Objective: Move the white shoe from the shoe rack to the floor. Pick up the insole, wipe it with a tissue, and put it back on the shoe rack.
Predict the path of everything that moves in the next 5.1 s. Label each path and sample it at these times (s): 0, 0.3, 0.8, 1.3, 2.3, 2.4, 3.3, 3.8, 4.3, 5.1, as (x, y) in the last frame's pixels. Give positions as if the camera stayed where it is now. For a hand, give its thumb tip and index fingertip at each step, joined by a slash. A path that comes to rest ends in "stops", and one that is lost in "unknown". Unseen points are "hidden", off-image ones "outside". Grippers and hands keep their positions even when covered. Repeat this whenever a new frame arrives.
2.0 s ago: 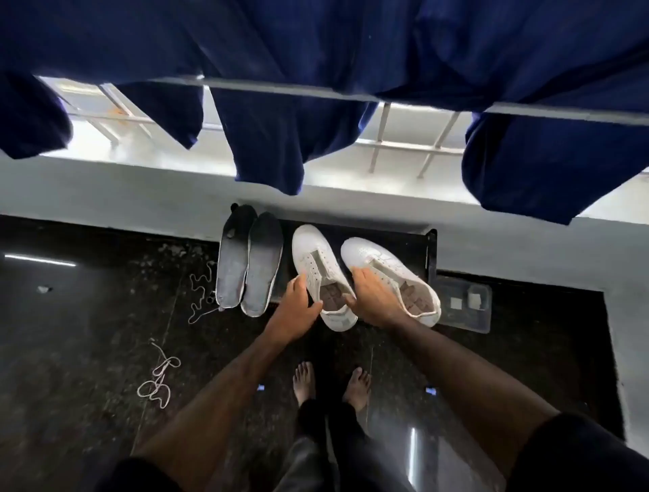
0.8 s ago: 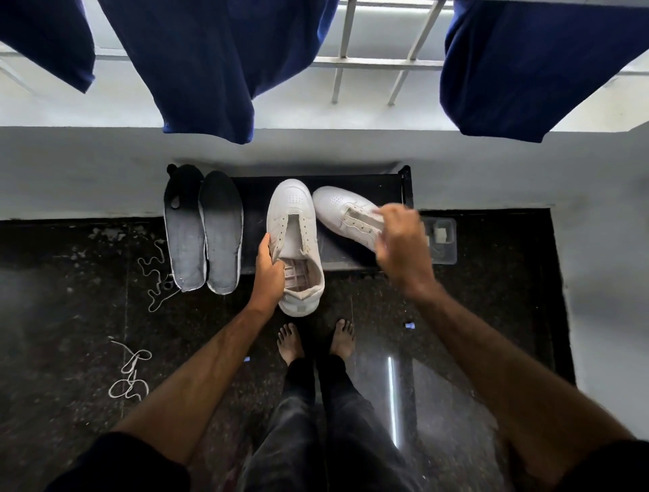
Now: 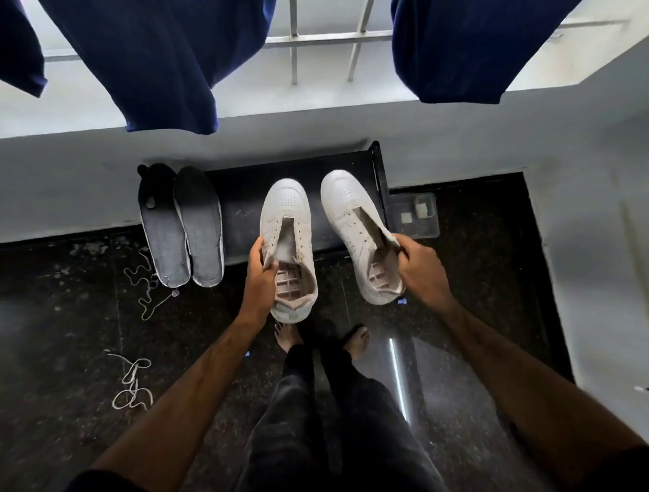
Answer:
white sneaker: (288, 250) (327, 304) (354, 334) (335, 306) stops
white sneaker: (362, 236) (388, 300) (383, 326) (360, 305) stops
dark insole with a worn spot: (162, 226) (162, 226) (162, 226) (162, 226) (162, 226) (162, 226) (162, 226) (162, 226) (161, 230) (324, 267)
left hand: (274, 261)/(263, 237) (321, 318)/(307, 294) (346, 342)/(341, 326) (332, 312)/(325, 301) (342, 329)/(340, 308) (345, 330)/(342, 307) (230, 336)/(215, 308) (153, 268)/(134, 250) (147, 250)/(141, 235) (315, 293)/(306, 282)
right hand: (402, 251)/(389, 234) (430, 329)/(416, 304) (408, 344)/(400, 330) (377, 320)/(372, 315) (365, 326)/(372, 301) (368, 326)/(375, 299) (307, 319)/(296, 272) (202, 263)/(189, 233) (215, 258)/(201, 227) (353, 279)/(349, 269)

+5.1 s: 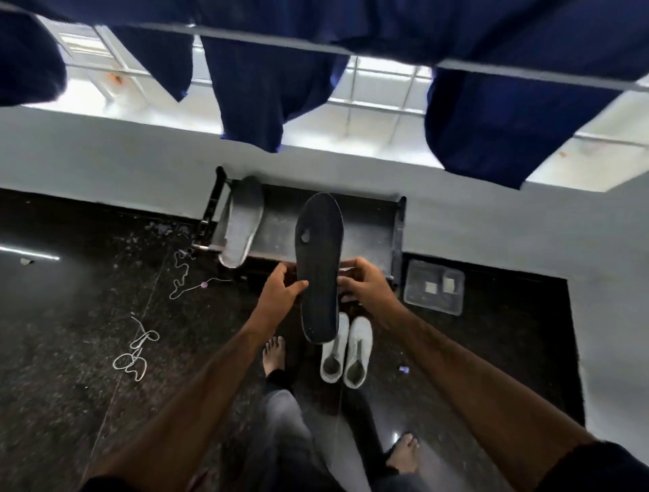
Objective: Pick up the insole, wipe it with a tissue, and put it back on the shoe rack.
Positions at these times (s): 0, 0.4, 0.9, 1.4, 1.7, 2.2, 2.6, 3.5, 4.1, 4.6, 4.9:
dark insole with a worn spot: (319, 267) (454, 359) (478, 339) (490, 307) (470, 306) (443, 310) (444, 312) (499, 341) (323, 453) (221, 383) (194, 363)
folded white tissue: (448, 285) (448, 285) (448, 285) (448, 285) (448, 285) (448, 285) (449, 288) (545, 303) (334, 388) (220, 301) (195, 316)
left hand: (305, 285)/(301, 274) (450, 369)/(447, 351) (478, 339)/(471, 325) (489, 307)/(483, 297) (470, 305)/(465, 301) (445, 311)/(439, 307) (442, 315)/(441, 309) (495, 343)/(478, 332) (313, 458)/(289, 426) (208, 378)/(202, 341) (187, 340)/(192, 321)
right hand: (340, 283)/(338, 274) (497, 376)/(490, 372) (565, 341)/(554, 338) (533, 286)/(527, 288) (489, 284)/(485, 286) (456, 284)/(452, 278) (453, 284)/(452, 280) (545, 306)/(545, 305) (333, 397)/(333, 379) (228, 313)/(226, 293) (210, 324)/(200, 313)

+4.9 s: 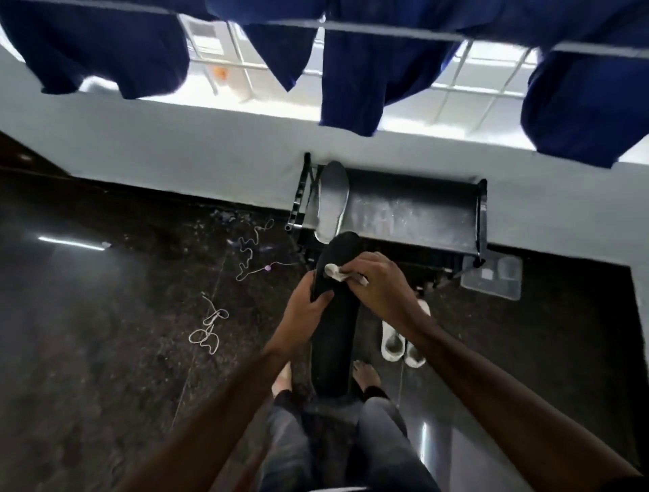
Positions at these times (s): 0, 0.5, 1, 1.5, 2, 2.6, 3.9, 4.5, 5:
dark insole with a worn spot: (335, 314) (321, 324) (334, 351) (324, 447) (327, 418) (332, 403) (328, 363) (328, 362) (329, 357)
folded white tissue: (340, 273) (319, 294) (337, 321) (309, 463) (328, 419) (333, 392) (335, 341) (341, 344) (340, 343)
left hand: (332, 294)/(331, 278) (319, 313)/(319, 292) (331, 339)/(336, 315) (319, 432)/(325, 419) (323, 405)/(326, 384) (324, 390)/(328, 368) (325, 333)/(343, 333) (323, 335)/(343, 342) (321, 329)/(344, 329)
right hand: (351, 280)/(343, 271) (323, 311)/(324, 291) (337, 324)/(337, 309) (318, 445)/(313, 414) (327, 405)/(334, 370) (332, 384)/(341, 348) (339, 335)/(336, 329) (345, 335)/(345, 323) (347, 333)/(344, 324)

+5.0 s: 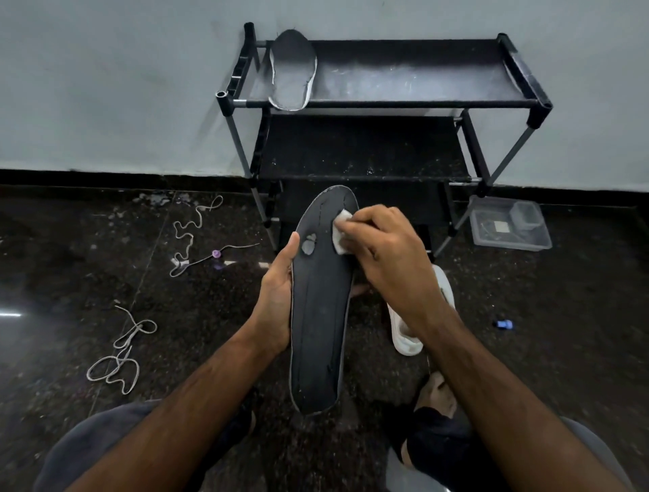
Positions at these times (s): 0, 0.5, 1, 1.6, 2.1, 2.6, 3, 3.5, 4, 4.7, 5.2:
dark insole with a worn spot: (321, 299) (319, 297) (315, 306) (324, 302) (305, 282) (318, 288) (304, 273) (323, 249) (331, 250) (325, 249) (321, 234)
folded white tissue: (342, 231) (331, 248) (301, 290) (316, 259) (302, 293) (343, 239) (315, 276) (316, 270) (314, 263) (334, 251) (310, 299)
left hand: (298, 238)/(342, 241) (295, 237)/(340, 242) (283, 231)/(339, 238) (305, 239)/(354, 256) (281, 225)/(334, 240) (307, 235)/(343, 242) (290, 235)/(331, 238) (295, 235)/(341, 240) (299, 234)/(350, 246) (311, 236)/(352, 245) (295, 231)/(338, 240)
right hand: (350, 239)/(343, 222) (335, 251)/(328, 240) (301, 285)/(297, 286) (318, 261)/(313, 249) (306, 294)/(299, 292) (344, 246)/(344, 244) (318, 279)/(313, 273) (318, 274)/(315, 270) (315, 263)/(311, 260) (332, 252)/(329, 245) (312, 299)/(307, 294)

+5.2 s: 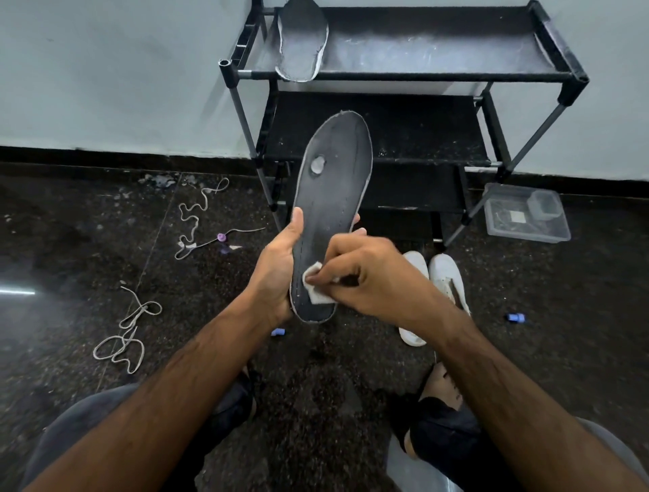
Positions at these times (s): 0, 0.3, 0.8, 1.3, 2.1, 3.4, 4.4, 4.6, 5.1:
dark insole with a worn spot: (329, 215) (327, 216) (323, 200) (320, 188) (358, 194) (333, 288) (346, 310) (353, 316) (350, 311)
folded white tissue: (315, 284) (320, 265) (306, 291) (309, 287) (380, 206) (351, 232) (340, 232) (358, 219) (372, 208)
left hand: (301, 212)/(346, 222) (302, 209)/(346, 219) (293, 207)/(348, 215) (291, 205)/(345, 217) (341, 245)/(341, 200) (343, 262)/(339, 202) (361, 287)/(362, 209) (368, 296)/(367, 215) (365, 287)/(364, 219)
right hand: (318, 284)/(312, 279) (319, 270)/(315, 265) (306, 291)/(298, 283) (311, 283)/(307, 280) (385, 206)/(372, 194) (353, 232)/(346, 219) (344, 232)/(343, 231) (358, 225)/(355, 214) (376, 211)/(374, 202)

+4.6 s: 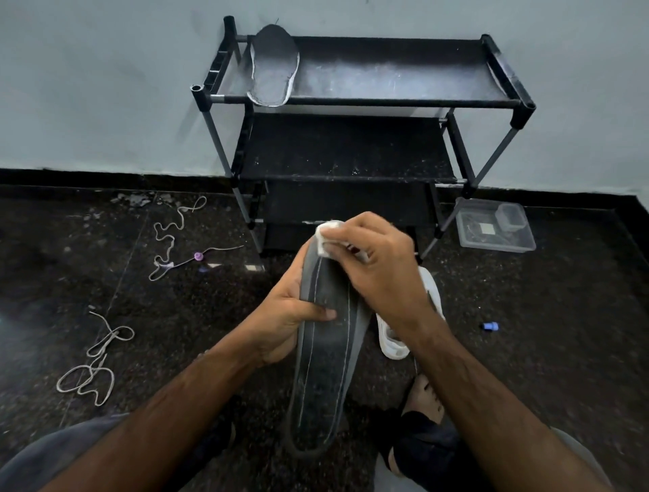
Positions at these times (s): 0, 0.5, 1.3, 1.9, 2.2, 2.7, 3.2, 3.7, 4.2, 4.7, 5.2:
dark insole with a worn spot: (327, 335) (324, 330) (329, 327) (327, 326) (307, 298) (307, 288) (329, 313) (310, 308) (297, 289) (307, 309) (312, 321)
folded white tissue: (329, 238) (342, 227) (311, 246) (333, 236) (323, 275) (327, 250) (331, 228) (319, 264) (308, 279) (311, 272) (327, 252)
left hand: (341, 314)/(338, 234) (337, 305)/(335, 238) (322, 278)/(327, 232) (310, 267)/(318, 231) (292, 254)/(304, 233) (300, 243)/(320, 228) (323, 276)/(332, 255) (299, 243)/(320, 240) (302, 298)/(319, 248) (315, 319)/(334, 268) (325, 319)/(344, 258)
right hand: (329, 244)/(325, 233) (346, 230)/(344, 221) (315, 248)/(314, 247) (335, 239)/(335, 237) (322, 271)/(318, 262) (325, 244)/(326, 237) (332, 229)/(332, 220) (315, 265)/(317, 258) (307, 280)/(304, 271) (312, 271)/(309, 265) (326, 253)/(322, 246)

